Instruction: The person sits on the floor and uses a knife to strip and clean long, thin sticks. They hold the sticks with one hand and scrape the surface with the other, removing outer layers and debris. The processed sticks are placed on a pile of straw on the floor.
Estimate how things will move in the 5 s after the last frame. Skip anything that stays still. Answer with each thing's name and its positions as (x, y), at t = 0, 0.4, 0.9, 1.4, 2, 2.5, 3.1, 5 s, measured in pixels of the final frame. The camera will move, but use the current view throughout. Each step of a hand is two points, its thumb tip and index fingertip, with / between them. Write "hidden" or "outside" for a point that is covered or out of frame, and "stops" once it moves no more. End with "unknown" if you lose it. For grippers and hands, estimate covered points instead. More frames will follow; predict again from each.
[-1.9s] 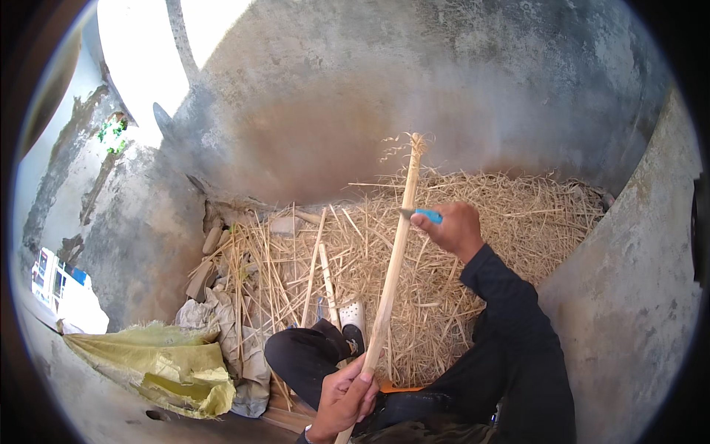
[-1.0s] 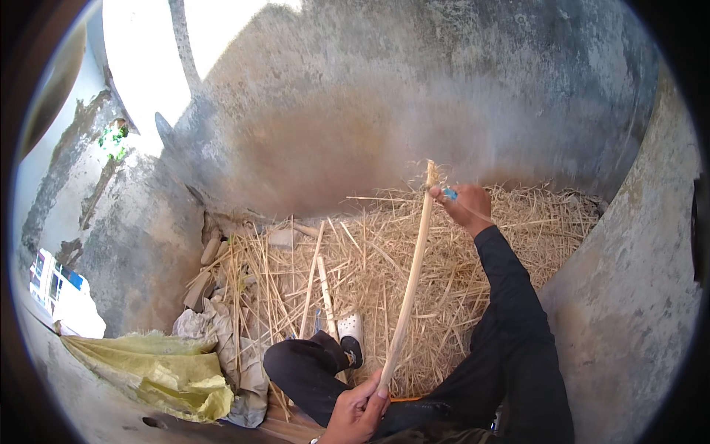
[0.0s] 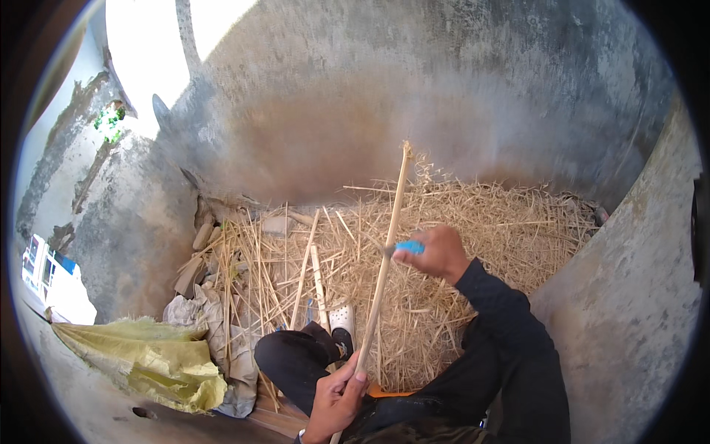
long pale bamboo strip: (382, 280) (369, 276) (368, 276) (365, 272) (384, 275) (362, 273) (379, 280) (374, 269)
blue utility knife: (407, 246) (390, 270) (384, 283) (387, 277) (421, 204) (396, 275) (404, 240) (385, 285)
left hand: (365, 373)/(365, 348) (358, 371)/(356, 347) (355, 369)/(352, 341) (350, 370)/(348, 340) (363, 383)/(363, 355) (351, 359)/(350, 335) (359, 369)/(357, 344) (357, 365)/(358, 340)
right hand: (389, 268)/(416, 261) (379, 290)/(409, 277) (375, 297)/(408, 282) (375, 288)/(409, 278) (413, 203)/(445, 210) (386, 277)/(419, 273) (383, 265)/(414, 259) (373, 302)/(409, 282)

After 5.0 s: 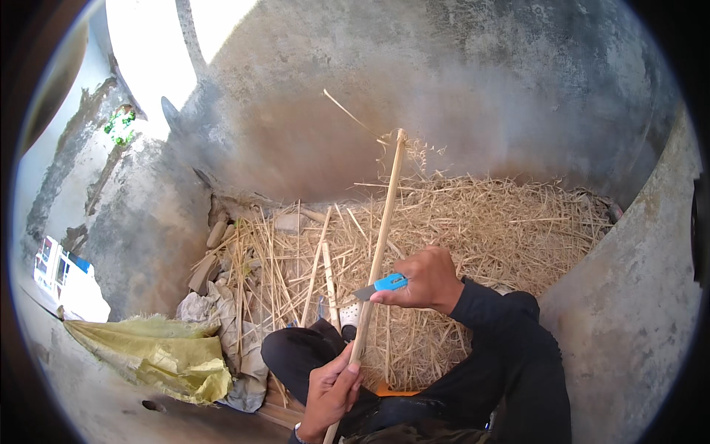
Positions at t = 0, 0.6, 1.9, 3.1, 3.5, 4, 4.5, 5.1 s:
long pale bamboo strip: (376, 269) (373, 274) (366, 279) (396, 283) (372, 273) (387, 279) (402, 283) (382, 280)
blue utility knife: (387, 284) (394, 256) (389, 247) (439, 183) (390, 283) (416, 224) (444, 190) (410, 254)
left hand: (356, 364)/(359, 339) (356, 367)/(359, 342) (352, 366)/(352, 340) (369, 383)/(371, 359) (350, 366)/(357, 341) (362, 378)/(364, 354) (370, 390)/(373, 364) (363, 373)/(364, 347)
right hand: (373, 302)/(413, 281) (381, 267)/(415, 258) (373, 264)/(409, 257) (421, 185)/(452, 199) (378, 286)/(415, 276) (394, 240)/(426, 244) (428, 190)/(451, 203) (393, 271)/(425, 265)

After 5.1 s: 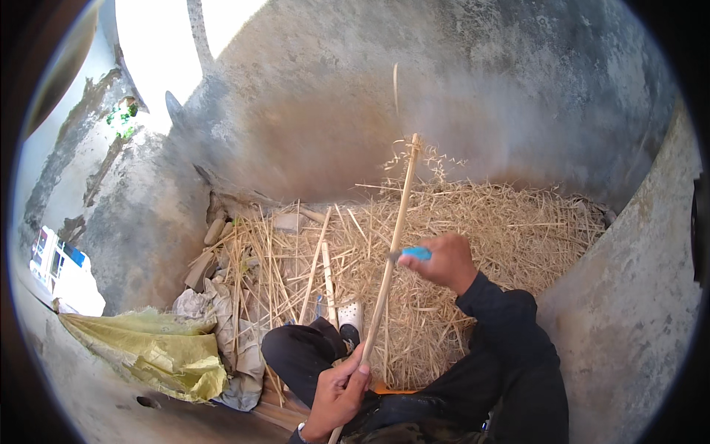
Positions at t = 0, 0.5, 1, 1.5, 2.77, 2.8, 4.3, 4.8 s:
long pale bamboo strip: (387, 277) (389, 281) (379, 271) (390, 277) (379, 281) (380, 281) (400, 280) (416, 288)
blue utility knife: (414, 253) (412, 250) (395, 282) (425, 208) (407, 250) (404, 260) (426, 236) (468, 187)
left hand: (368, 368)/(368, 343) (373, 372)/(371, 346) (363, 371)/(360, 345) (370, 377)/(369, 351) (359, 368)/(365, 346) (360, 369)/(365, 346) (372, 386)/(372, 360) (379, 388)/(383, 362)
right hand: (399, 269)/(428, 264) (397, 259)/(425, 262) (384, 283)/(418, 276) (409, 205)/(439, 221) (393, 261)/(420, 260) (392, 262)/(420, 261) (410, 243)/(432, 247) (449, 182)/(467, 203)

